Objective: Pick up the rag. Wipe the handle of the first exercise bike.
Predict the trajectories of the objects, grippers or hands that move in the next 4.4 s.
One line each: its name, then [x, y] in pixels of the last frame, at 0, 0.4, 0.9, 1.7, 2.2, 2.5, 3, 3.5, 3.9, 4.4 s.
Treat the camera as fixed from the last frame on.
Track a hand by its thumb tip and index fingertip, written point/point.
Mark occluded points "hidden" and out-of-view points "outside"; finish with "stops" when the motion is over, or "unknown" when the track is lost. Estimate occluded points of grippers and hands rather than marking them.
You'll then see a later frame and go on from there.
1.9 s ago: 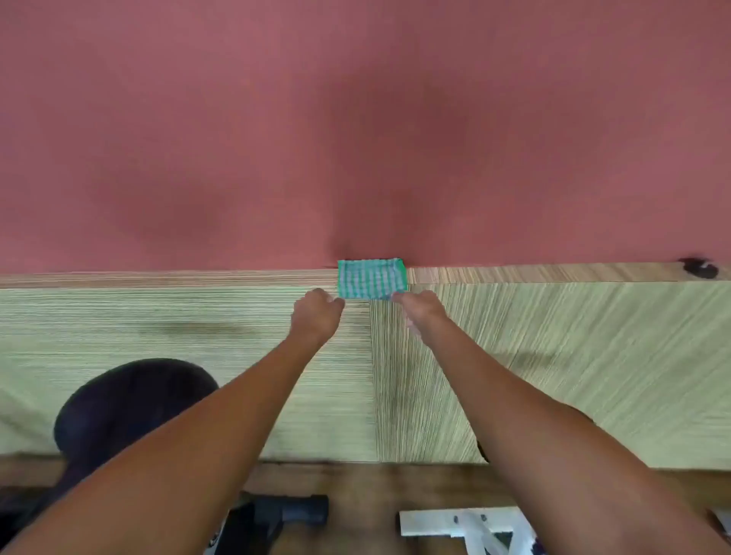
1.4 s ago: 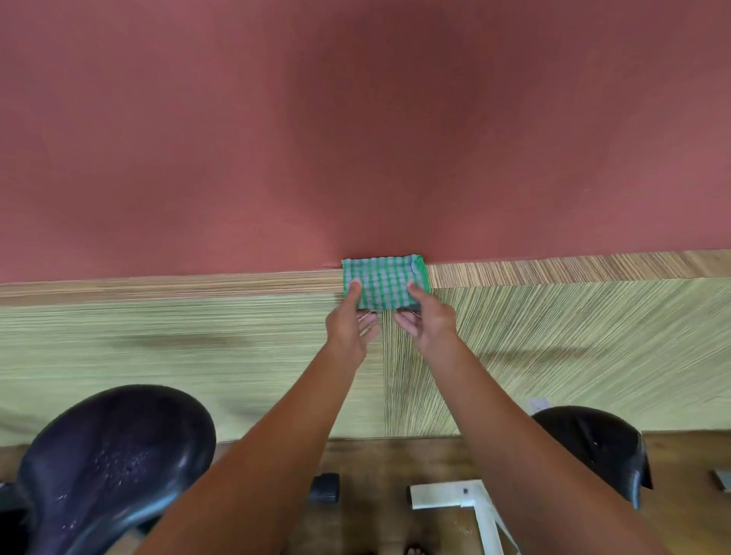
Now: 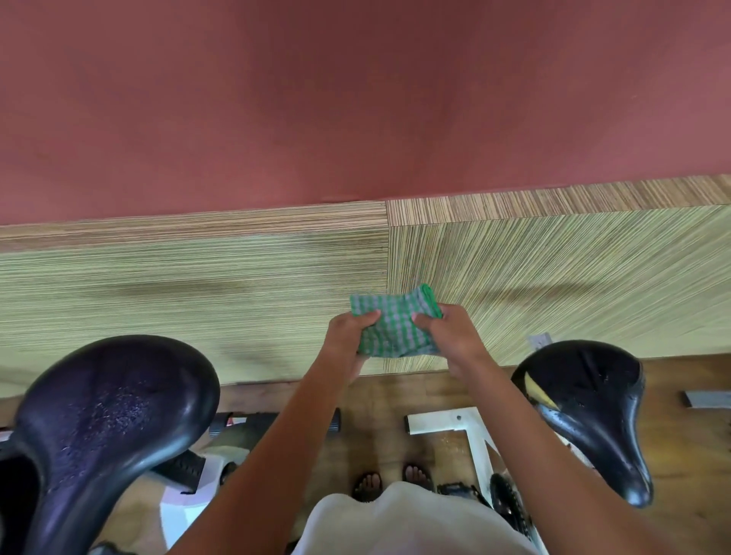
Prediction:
green checkered rag: [395, 322] [398, 326] [457, 316] outside hidden hidden hidden hidden hidden hidden
left hand: [383, 318]/[383, 316] [382, 324]/[395, 321] [475, 315]/[475, 329] outside unknown
right hand: [412, 318]/[406, 319] [405, 313]/[401, 320] [490, 310]/[446, 309] outside unknown

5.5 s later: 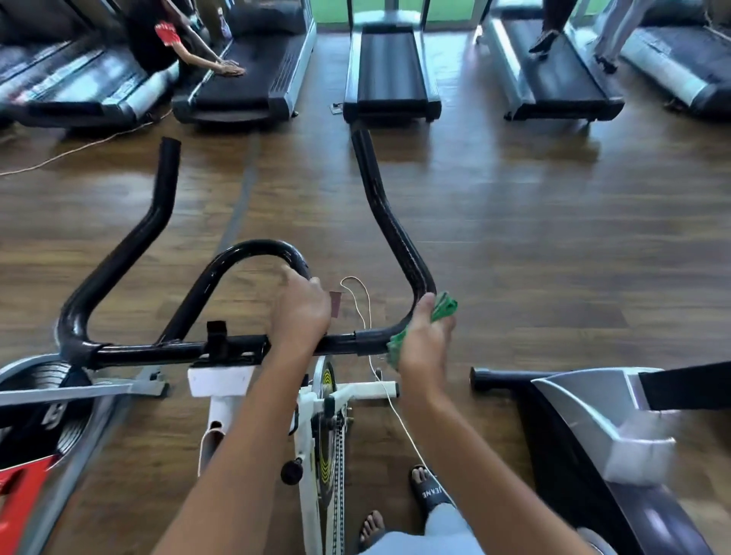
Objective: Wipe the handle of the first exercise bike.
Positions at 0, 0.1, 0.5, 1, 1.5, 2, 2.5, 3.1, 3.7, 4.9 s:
green checkered rag: [420, 328] [398, 343] [390, 345] [431, 309] [387, 193] [393, 238] [359, 146] [371, 202] [398, 251] [382, 332]
left hand: [309, 280]/[284, 270] [310, 278]/[299, 280] [310, 280]/[303, 276] [310, 281]/[298, 272] [308, 272]/[298, 281] [308, 272]/[294, 280] [309, 269]/[292, 276] [310, 270]/[287, 270] [312, 273]/[292, 278] [306, 271]/[295, 275]
right hand: [429, 280]/[427, 303] [408, 303]/[418, 320] [406, 318]/[400, 330] [426, 269]/[420, 283] [374, 188]/[389, 199] [388, 243]/[392, 208] [347, 165]/[363, 120] [364, 214]/[369, 175] [389, 258]/[393, 227] [372, 342]/[361, 310]

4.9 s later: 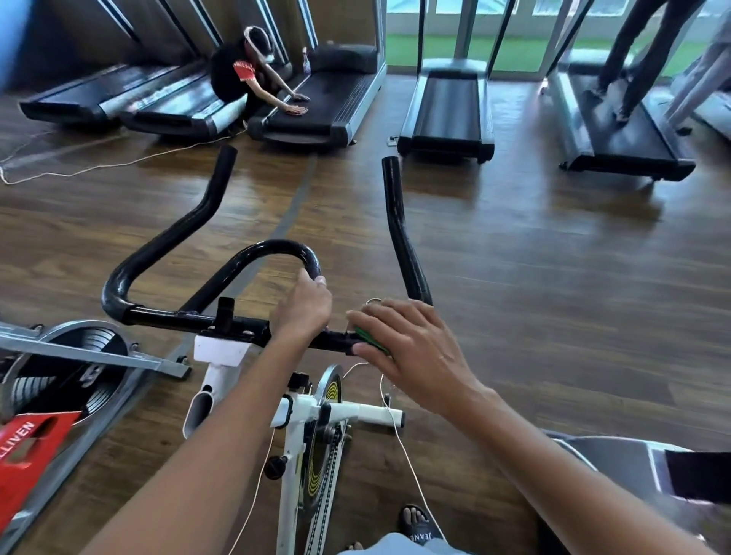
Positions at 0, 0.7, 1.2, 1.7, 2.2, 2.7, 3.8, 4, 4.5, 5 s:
green checkered rag: [371, 336] [389, 306] [394, 220] [385, 201] [383, 207] [351, 209] hidden hidden [390, 317] hidden
left hand: [317, 273]/[309, 276] [316, 277]/[307, 274] [316, 275]/[297, 262] [317, 275]/[287, 254] [361, 156]/[379, 180] [337, 179]/[351, 190] [387, 184]/[397, 218] [397, 219]/[390, 251] [410, 305]/[367, 332] [423, 310]/[374, 337]
right hand: [359, 342]/[356, 314] [390, 310]/[389, 284] [386, 223]/[407, 199] [370, 217]/[400, 166] [377, 179]/[370, 171] [399, 153]/[395, 146] [394, 168]/[388, 156] [392, 172]/[387, 157] [392, 222]/[391, 211] [392, 228]/[386, 214]

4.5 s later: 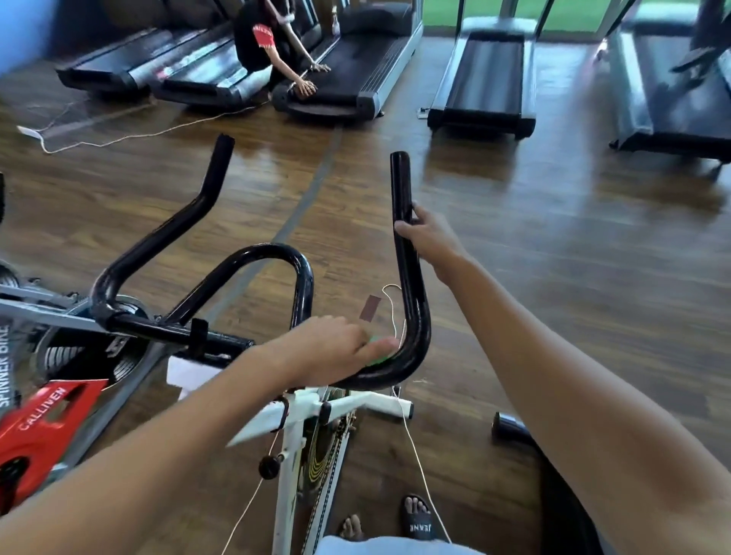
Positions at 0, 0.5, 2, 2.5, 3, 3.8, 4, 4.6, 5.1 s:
green checkered rag: [380, 348] hidden [388, 207] [397, 242] [410, 328] [369, 330] [346, 285] [305, 260] [266, 353]
left hand: [403, 337]/[355, 362] [418, 344]/[363, 366] [399, 169]/[420, 181] [405, 210]/[424, 227] [427, 311]/[437, 319] [384, 285]/[385, 321] [350, 226]/[373, 263] [313, 232]/[293, 230] [119, 256]/[96, 257]
right hand: [398, 229]/[398, 214] [396, 236]/[393, 217] [408, 166]/[400, 156] [405, 165]/[404, 153] [403, 168]/[400, 153] [407, 175]/[404, 155] [385, 183]/[393, 168] [307, 234]/[267, 241] [248, 377]/[250, 326]

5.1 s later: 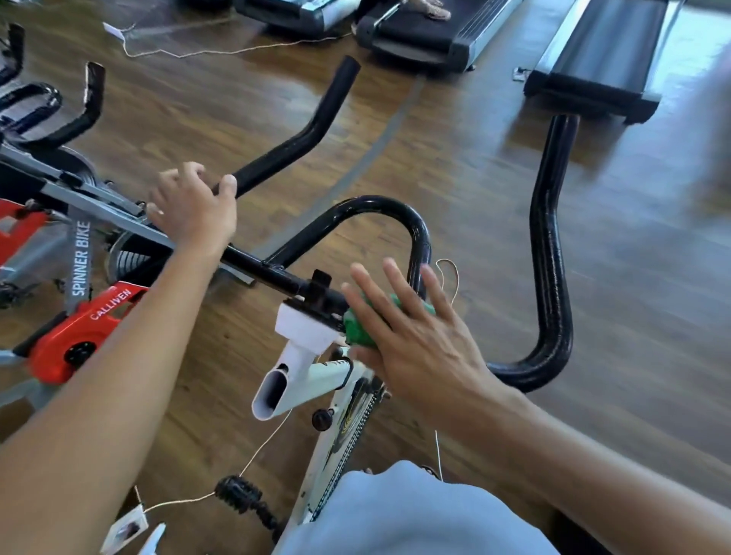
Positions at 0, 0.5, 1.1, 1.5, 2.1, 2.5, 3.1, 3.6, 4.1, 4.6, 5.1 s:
green checkered rag: [377, 322] [373, 331] [383, 279] [302, 287] [306, 292] [344, 262] [249, 270] [239, 258] [241, 270] [261, 209] [410, 269]
left hand: [228, 180]/[204, 175] [233, 189]/[210, 183] [236, 197]/[214, 183] [228, 194]/[213, 182] [222, 195]/[212, 180] [218, 195]/[210, 178] [217, 188]/[222, 186] [212, 186]/[228, 187] [209, 185]/[225, 188] [213, 188]/[226, 193] [210, 189]/[215, 188]
right hand: [358, 343]/[361, 287] [390, 361]/[360, 296] [372, 288]/[365, 238] [305, 297]/[288, 260] [312, 296]/[282, 279] [328, 265]/[298, 237] [260, 286]/[242, 229] [237, 290]/[224, 218] [260, 295]/[245, 228] [242, 214]/[236, 192] [384, 273]/[430, 237]

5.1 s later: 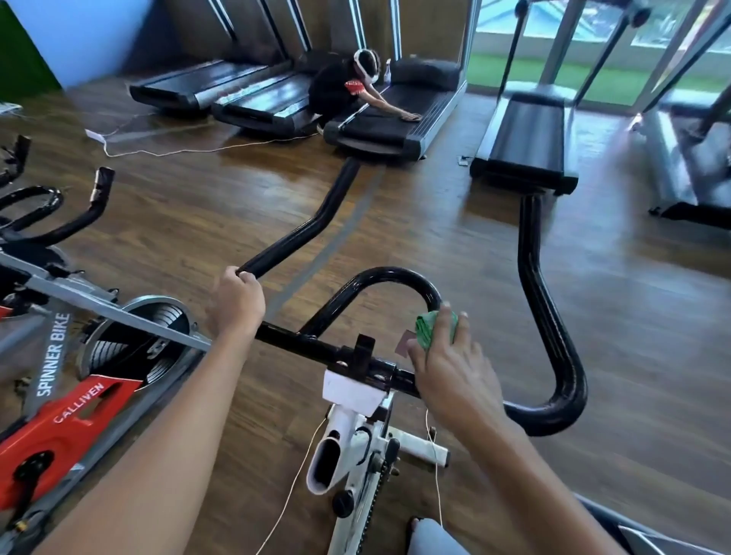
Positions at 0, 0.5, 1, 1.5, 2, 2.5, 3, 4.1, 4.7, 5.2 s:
green checkered rag: [433, 328] [418, 287] [323, 294] [341, 320] [366, 289] [447, 303] [455, 348] [440, 347] [388, 287] [324, 319]
left hand: [237, 272]/[237, 271] [237, 271]/[232, 270] [237, 262]/[237, 271] [232, 272]/[237, 275] [230, 273]/[242, 279] [231, 270]/[239, 277] [233, 271]/[237, 276] [233, 272]/[237, 274] [231, 271]/[237, 269] [223, 258]/[237, 272]
right hand: [412, 334]/[445, 299] [399, 291]/[426, 264] [317, 283]/[321, 296] [278, 321]/[306, 331] [327, 279]/[351, 293] [431, 281]/[442, 296] [431, 307]/[430, 328] [431, 291]/[414, 334] [346, 257]/[376, 289] [308, 326]/[328, 340]

